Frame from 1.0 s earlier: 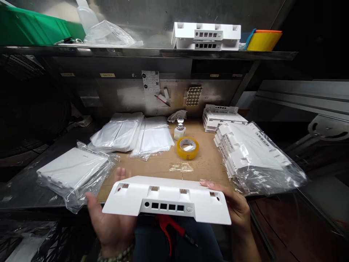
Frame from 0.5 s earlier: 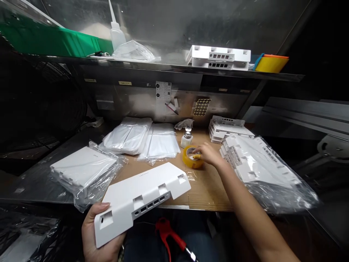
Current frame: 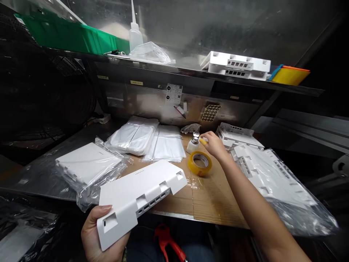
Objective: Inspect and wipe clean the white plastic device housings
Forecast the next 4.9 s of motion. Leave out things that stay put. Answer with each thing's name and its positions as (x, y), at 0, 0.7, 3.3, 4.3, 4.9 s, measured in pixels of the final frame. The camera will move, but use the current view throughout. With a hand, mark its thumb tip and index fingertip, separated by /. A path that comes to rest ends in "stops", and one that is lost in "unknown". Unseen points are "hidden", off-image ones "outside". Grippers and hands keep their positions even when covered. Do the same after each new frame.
white plastic router housing: (140, 195) (137, 195) (160, 201) (161, 200) (169, 204)
small white wiping cloth: (200, 139) (190, 151) (178, 211) (181, 219) (221, 194)
left hand: (112, 203)/(112, 186) (104, 209)/(104, 194) (132, 227)/(127, 201) (128, 203)/(141, 192) (101, 215)/(131, 194)
right hand: (201, 142)/(201, 138) (193, 154)/(191, 148) (188, 216)/(184, 205) (187, 226)/(190, 219) (223, 195)/(218, 187)

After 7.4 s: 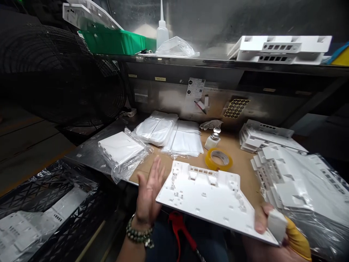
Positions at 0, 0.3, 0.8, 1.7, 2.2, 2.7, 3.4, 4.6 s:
white plastic router housing: (210, 196) (198, 193) (185, 185) (174, 181) (173, 187) (178, 196) (204, 201) hidden
small white wiping cloth: (276, 224) (251, 213) (163, 222) (234, 196) (232, 196) (242, 172) (209, 159) (219, 159)
left hand: (144, 174)/(166, 163) (170, 177)/(178, 173) (165, 170)/(161, 159) (146, 171)/(146, 160) (149, 176)/(147, 162) (154, 183)/(150, 167) (198, 180)/(186, 160) unknown
right hand: (281, 216)/(266, 213) (253, 211)/(250, 205) (174, 227)/(166, 218) (242, 207)/(238, 199) (239, 200)/(233, 197) (250, 178)/(243, 170) (217, 164)/(213, 160) (192, 216)/(192, 209)

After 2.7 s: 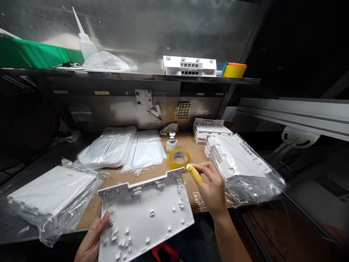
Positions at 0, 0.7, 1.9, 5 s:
white plastic router housing: (145, 215) (162, 209) hidden (204, 187)
small white wiping cloth: (189, 167) (152, 168) (178, 159) (178, 159)
left hand: (109, 216)/(105, 197) (152, 191)/(140, 175) unknown
right hand: (194, 169)/(188, 165) (157, 171)/(152, 169) (163, 227)/(162, 220) (225, 192)/(218, 188)

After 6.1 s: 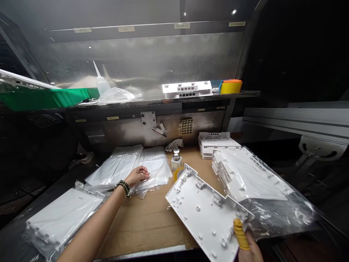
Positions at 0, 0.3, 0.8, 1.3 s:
white plastic router housing: (207, 213) (177, 190) (172, 185) (168, 186)
clear plastic bag: (154, 170) (153, 171) (146, 171) (149, 172)
left hand: (150, 172)/(150, 171) (154, 172)/(153, 170) (150, 162)/(151, 154) (156, 160)/(161, 153)
right hand: (229, 220)/(224, 216) (190, 198)/(188, 189) (180, 195)/(181, 182) (177, 207)/(175, 191)

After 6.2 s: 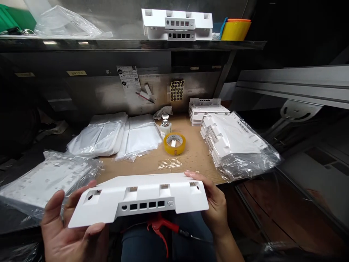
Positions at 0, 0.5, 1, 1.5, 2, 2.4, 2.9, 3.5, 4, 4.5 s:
white plastic router housing: (142, 198) (148, 196) (150, 196) (150, 195) (159, 197) (153, 199) (139, 190) (145, 195) (146, 200) (144, 195)
left hand: (108, 214)/(61, 190) (108, 210)/(71, 189) (110, 214)/(62, 192) (113, 207)/(68, 187) (62, 202)/(92, 179) (118, 199)/(125, 182) (86, 210)/(103, 176) (76, 216)/(100, 207) (72, 209)/(113, 182) (109, 212)/(115, 207)
right hand: (193, 189)/(192, 177) (192, 188)/(190, 176) (192, 190)/(192, 179) (193, 189)/(193, 179) (197, 192)/(195, 182) (197, 191)/(192, 182) (188, 190)/(190, 186) (202, 178)/(193, 171) (190, 187)/(190, 176) (190, 186)/(188, 178)

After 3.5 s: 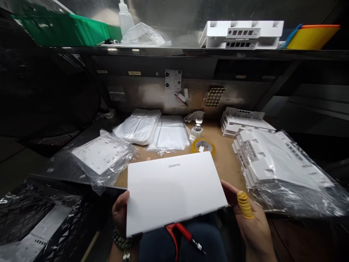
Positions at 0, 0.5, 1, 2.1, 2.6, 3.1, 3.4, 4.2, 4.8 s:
white plastic router housing: (174, 191) (175, 195) (175, 190) (160, 176) (163, 168) (160, 168) (157, 165) (161, 166) (160, 164)
small white wiping cloth: (201, 149) (201, 149) (201, 149) (201, 149) (204, 130) (197, 123) (197, 123) (174, 160) (167, 166)
left hand: (121, 187)/(137, 187) (122, 180)/(149, 169) (148, 194)/(151, 192) (143, 189)/(143, 185) (160, 181)/(160, 171) (159, 181)/(164, 172) (156, 179)/(160, 169) (162, 179)/(165, 170) (161, 178)/(165, 170)
right hand: (235, 194)/(223, 184) (220, 199)/(219, 187) (219, 198)/(217, 189) (212, 154)/(206, 150) (203, 135)/(204, 132) (198, 126)/(199, 124) (196, 127)/(198, 126) (176, 161)/(173, 159) (172, 164)/(168, 162)

